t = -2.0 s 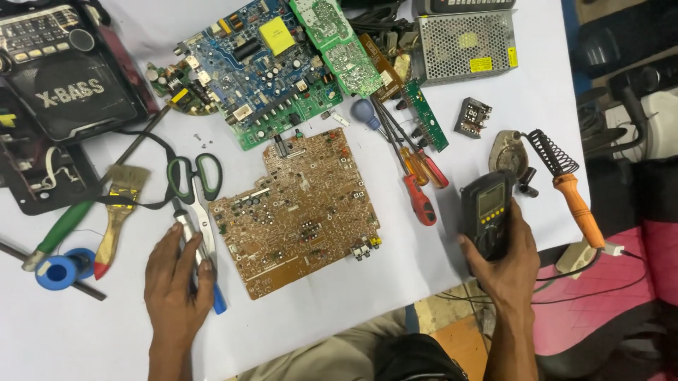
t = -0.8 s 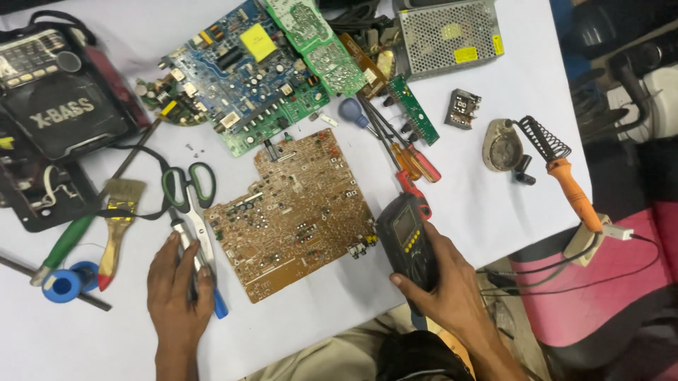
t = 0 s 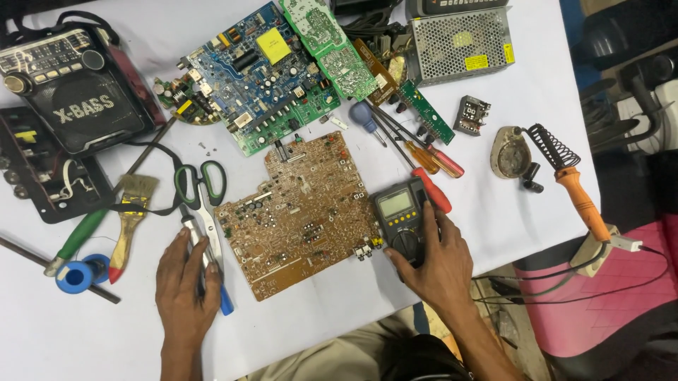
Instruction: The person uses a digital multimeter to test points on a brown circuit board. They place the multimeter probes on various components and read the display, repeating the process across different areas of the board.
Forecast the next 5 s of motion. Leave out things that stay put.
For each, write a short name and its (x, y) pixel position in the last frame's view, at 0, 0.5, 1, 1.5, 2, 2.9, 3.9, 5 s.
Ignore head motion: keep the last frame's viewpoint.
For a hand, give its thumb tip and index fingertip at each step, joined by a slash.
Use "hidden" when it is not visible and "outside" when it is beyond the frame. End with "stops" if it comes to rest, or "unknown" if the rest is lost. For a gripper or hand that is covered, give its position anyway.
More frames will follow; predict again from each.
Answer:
black digital multimeter: (405, 221) (412, 228) (419, 221) stops
left hand: (209, 264)/(204, 242) (209, 262)/(205, 240) (215, 254)/(211, 232) (217, 251)/(210, 228) (215, 254)/(209, 232) (232, 286)/(220, 268) (456, 318)/(440, 274) (477, 307)/(477, 307)
right hand: (388, 251)/(430, 203) (413, 265)/(444, 220) (447, 294)/(460, 276) (451, 281)/(474, 271) (459, 283)/(467, 289) (489, 281)/(483, 289) (503, 269)/(509, 284) (457, 322)/(479, 290)

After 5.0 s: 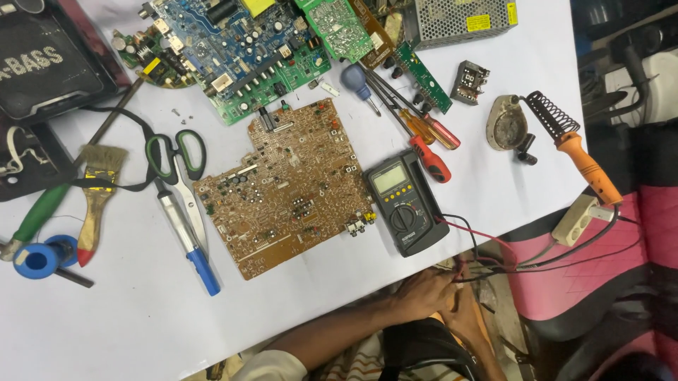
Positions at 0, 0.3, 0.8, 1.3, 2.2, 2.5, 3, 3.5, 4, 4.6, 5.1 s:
black test probe: hidden hidden hidden hidden hidden hidden hidden hidden (419, 296) (304, 236) (259, 224)
left hand: (456, 283)/(456, 282) (456, 284)/(457, 276) (462, 278)/(460, 269) (473, 287)/(478, 282) (417, 244)/(441, 250) (434, 263)/(439, 262) (446, 275)/(430, 292) (443, 231)/(457, 253) (444, 213)/(474, 221) (370, 260)/(437, 243) (396, 304)/(393, 289)
right hand: (437, 296)/(458, 265) (439, 289)/(444, 272) (471, 270)/(474, 262) (498, 275)/(496, 273) (452, 257)/(458, 255) (481, 243)/(470, 258) (473, 247)/(456, 227) (423, 289)/(423, 284) (458, 284)/(444, 279) (469, 290)/(453, 220) (425, 289)/(395, 228)

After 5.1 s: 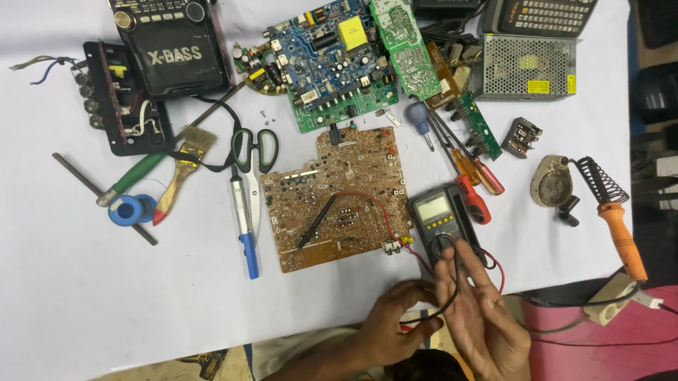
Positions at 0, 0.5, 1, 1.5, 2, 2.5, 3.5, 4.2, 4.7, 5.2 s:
red test probe: (406, 329) (353, 330) (300, 331) (249, 332) (275, 308) (300, 285) (291, 289) (244, 291) (300, 287) (305, 270)
black test probe: (317, 221) (317, 221) (317, 221) (317, 221) (317, 221) (317, 221) (306, 232) (521, 92) (428, 179) (360, 244)
left hand: (441, 319)/(440, 305) outside/(379, 375) (324, 261)/(302, 236) (338, 279)/(329, 264) (331, 285)/(314, 279) (379, 321)/(389, 298) (296, 308)/(315, 306) (258, 311)/(278, 304) (334, 311)/(352, 302) (313, 292)/(328, 296)
right hand: (486, 300)/(457, 245) (476, 277)/(486, 253) (426, 254)/(463, 208) (388, 292)/(408, 238) (411, 338)/(406, 327) (369, 325)/(365, 333) (336, 238)/(314, 216) (558, 131)/(553, 102) (372, 328)/(362, 337) (359, 311)/(342, 303)

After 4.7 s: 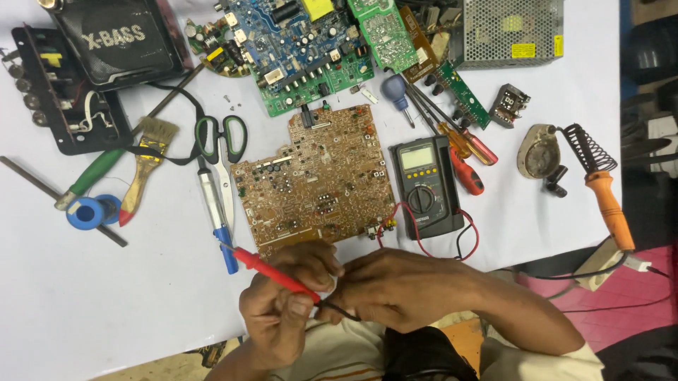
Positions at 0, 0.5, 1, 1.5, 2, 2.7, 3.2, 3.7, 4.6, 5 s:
red test probe: (273, 274) (283, 255) (298, 263) (251, 273) (271, 248) (276, 254) (281, 259) (297, 201) (331, 230) (326, 235)
black test probe: (405, 153) (341, 224) (348, 249) (452, 222) (439, 230) (437, 224) (436, 229) (417, 216) (362, 214) (372, 204)
left hand: (300, 298)/(322, 287) (290, 277)/(305, 281) (302, 285)/(323, 287) (283, 280)/(288, 272) (298, 246)/(297, 237) (299, 247)/(300, 235) (303, 249)/(305, 239) (298, 219)/(322, 211) (328, 228)/(331, 200) (324, 233)/(331, 220)
right hand: (347, 310)/(340, 320) (338, 293)/(320, 286) (366, 330)/(335, 271) (435, 218)/(438, 217) (419, 215)/(428, 210) (415, 214)/(425, 210) (417, 209)/(421, 213) (401, 227)/(386, 202) (337, 212)/(330, 210) (343, 219)/(342, 199)

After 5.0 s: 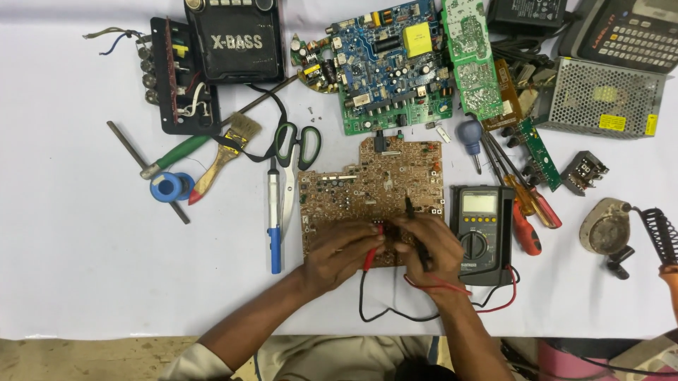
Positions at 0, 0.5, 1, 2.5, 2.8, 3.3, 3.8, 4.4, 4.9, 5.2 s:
red test probe: (373, 252) (376, 234) (376, 230) (371, 236) stops
black test probe: (416, 233) (432, 237) (431, 238) (415, 244) (415, 247) (416, 246) (416, 245) stops
left hand: (375, 250)/(385, 239) (377, 230)/(386, 217) (376, 229)/(387, 217) (369, 234)/(383, 222) (368, 232)/(383, 220) (367, 234)/(382, 218) (368, 234)/(381, 219) (368, 230)/(378, 219) (366, 232)/(377, 219) (365, 236)/(377, 222)
right hand: (394, 241)/(397, 221) (427, 237)/(414, 218) (423, 237)/(417, 226) (405, 240)/(400, 228) (404, 240)/(402, 231) (407, 238)/(403, 230) stops

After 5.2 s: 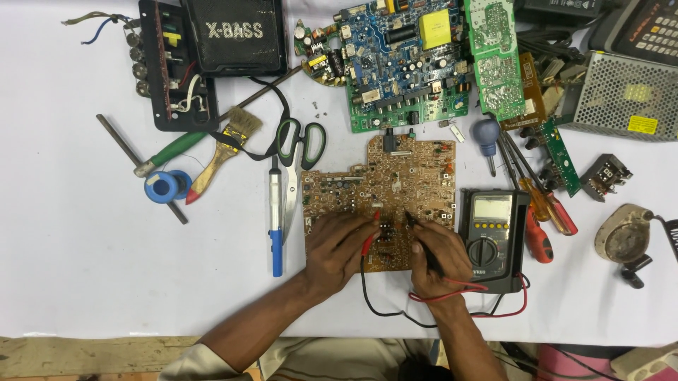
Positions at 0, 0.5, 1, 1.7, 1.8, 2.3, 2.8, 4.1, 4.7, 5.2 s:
left hand: (367, 239)/(380, 224) (368, 231)/(378, 217) (376, 227)/(380, 218) (378, 223)/(381, 214) (378, 222)/(380, 213) (380, 224)/(382, 213) (381, 223)/(383, 214) (392, 234)/(396, 226) (382, 235)/(392, 221) (381, 237)/(389, 223)

